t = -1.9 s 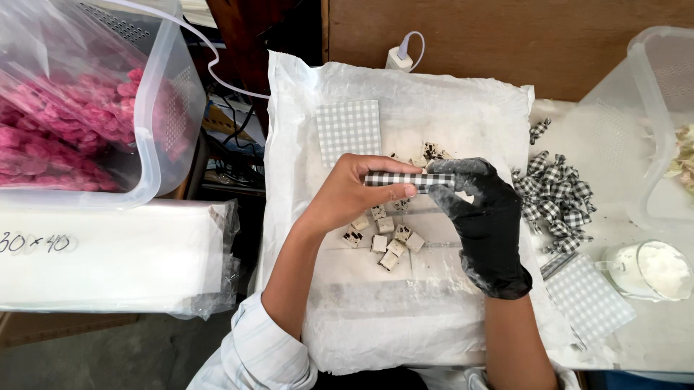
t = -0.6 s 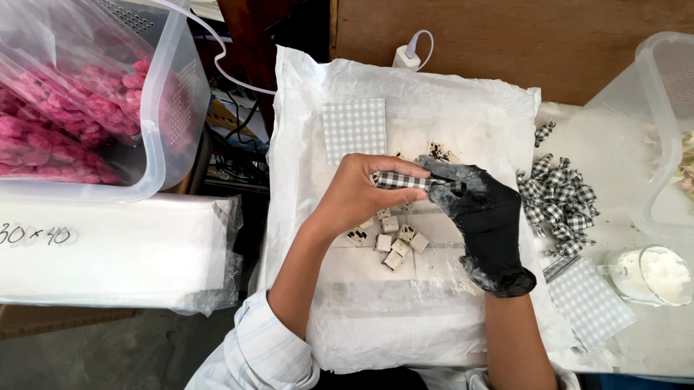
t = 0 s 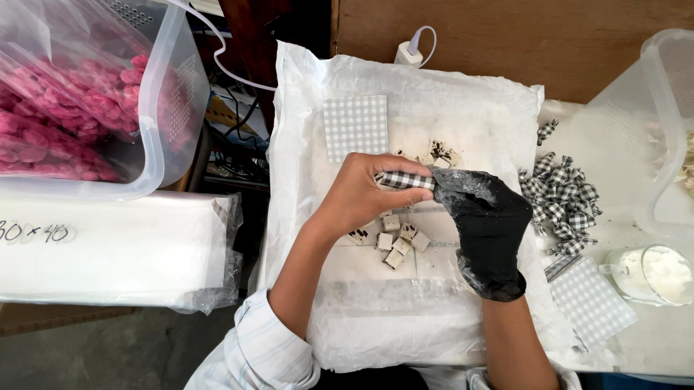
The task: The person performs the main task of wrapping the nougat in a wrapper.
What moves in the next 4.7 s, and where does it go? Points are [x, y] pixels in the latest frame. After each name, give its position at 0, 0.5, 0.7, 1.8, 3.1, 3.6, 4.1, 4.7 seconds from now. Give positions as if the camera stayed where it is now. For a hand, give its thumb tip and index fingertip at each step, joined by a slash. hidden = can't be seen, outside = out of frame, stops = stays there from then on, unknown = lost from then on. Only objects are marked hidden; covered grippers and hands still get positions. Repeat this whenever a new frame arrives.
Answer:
right hand: [452, 178]/[455, 166] [422, 190]/[447, 170] [431, 193]/[449, 174] [442, 192]/[439, 192] [438, 177]/[447, 163] [440, 173]/[454, 157] [439, 180]/[457, 152] [430, 177]/[451, 145]

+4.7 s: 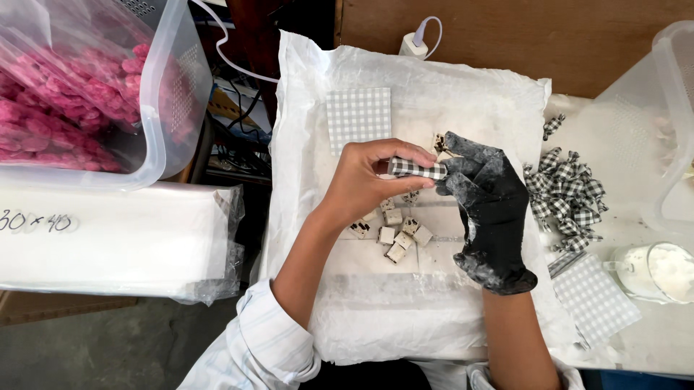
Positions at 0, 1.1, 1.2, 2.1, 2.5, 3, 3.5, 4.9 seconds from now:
right hand: [433, 171]/[456, 139] [444, 179]/[454, 157] [444, 183]/[449, 162] [462, 179]/[476, 160] [455, 170]/[476, 153] [450, 177]/[469, 165] [459, 167]/[463, 161] [445, 197]/[450, 162]

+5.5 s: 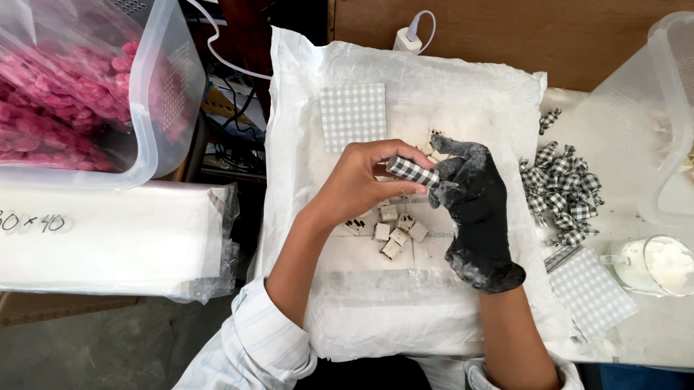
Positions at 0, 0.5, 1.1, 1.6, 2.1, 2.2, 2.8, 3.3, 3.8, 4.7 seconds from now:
nougat in black-and-white checkered wrapper: [422, 174] [424, 156] [428, 165] [428, 166] [436, 163] [437, 164] [436, 167] [428, 166] [420, 166] [413, 162]
left hand: [429, 195]/[430, 164] [428, 175]/[433, 143] [430, 179]/[445, 145] [437, 182]/[449, 137] [426, 176]/[446, 143] [428, 175]/[449, 144] [427, 179]/[446, 162] [423, 168]/[439, 155] [429, 176]/[432, 147] [428, 169]/[430, 155]
right hand: [429, 181]/[443, 144] [427, 173]/[462, 131] [427, 172]/[453, 153] [442, 169]/[460, 158] [463, 163]/[463, 161] [474, 161]/[457, 164] [472, 175]/[462, 165] [430, 170]/[443, 136] [427, 176]/[445, 153] [427, 176]/[445, 158]

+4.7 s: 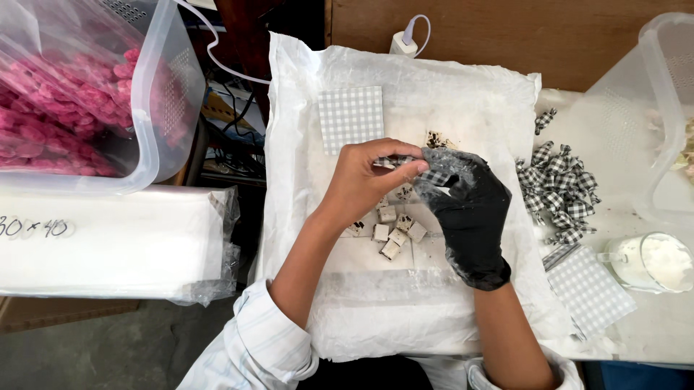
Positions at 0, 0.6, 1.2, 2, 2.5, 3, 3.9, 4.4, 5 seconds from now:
left hand: [425, 169]/[426, 155] [425, 169]/[427, 155] [428, 182]/[431, 161] [428, 181]/[431, 161] [422, 178]/[425, 160] [418, 173]/[423, 164] [418, 183]/[418, 154] [433, 182]/[434, 162] [429, 187]/[438, 159]
right hand: [425, 177]/[442, 159] [416, 182]/[431, 166] [420, 171]/[429, 158] [421, 179]/[433, 160] [428, 183]/[441, 163] [427, 181]/[444, 168] [436, 159]/[432, 149] [435, 171]/[446, 169] [439, 190]/[450, 150]

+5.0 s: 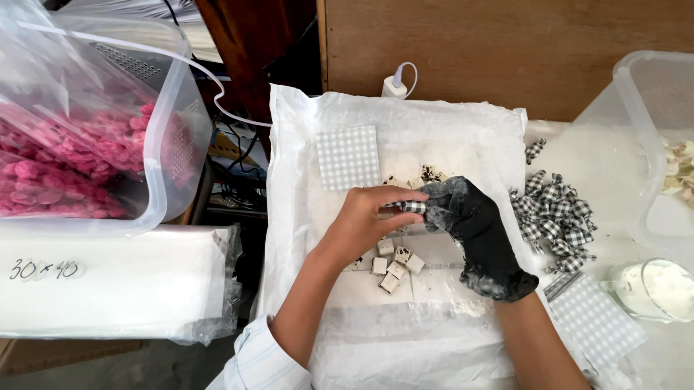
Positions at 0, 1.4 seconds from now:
right hand: [433, 223]/[441, 184] [424, 208]/[446, 196]

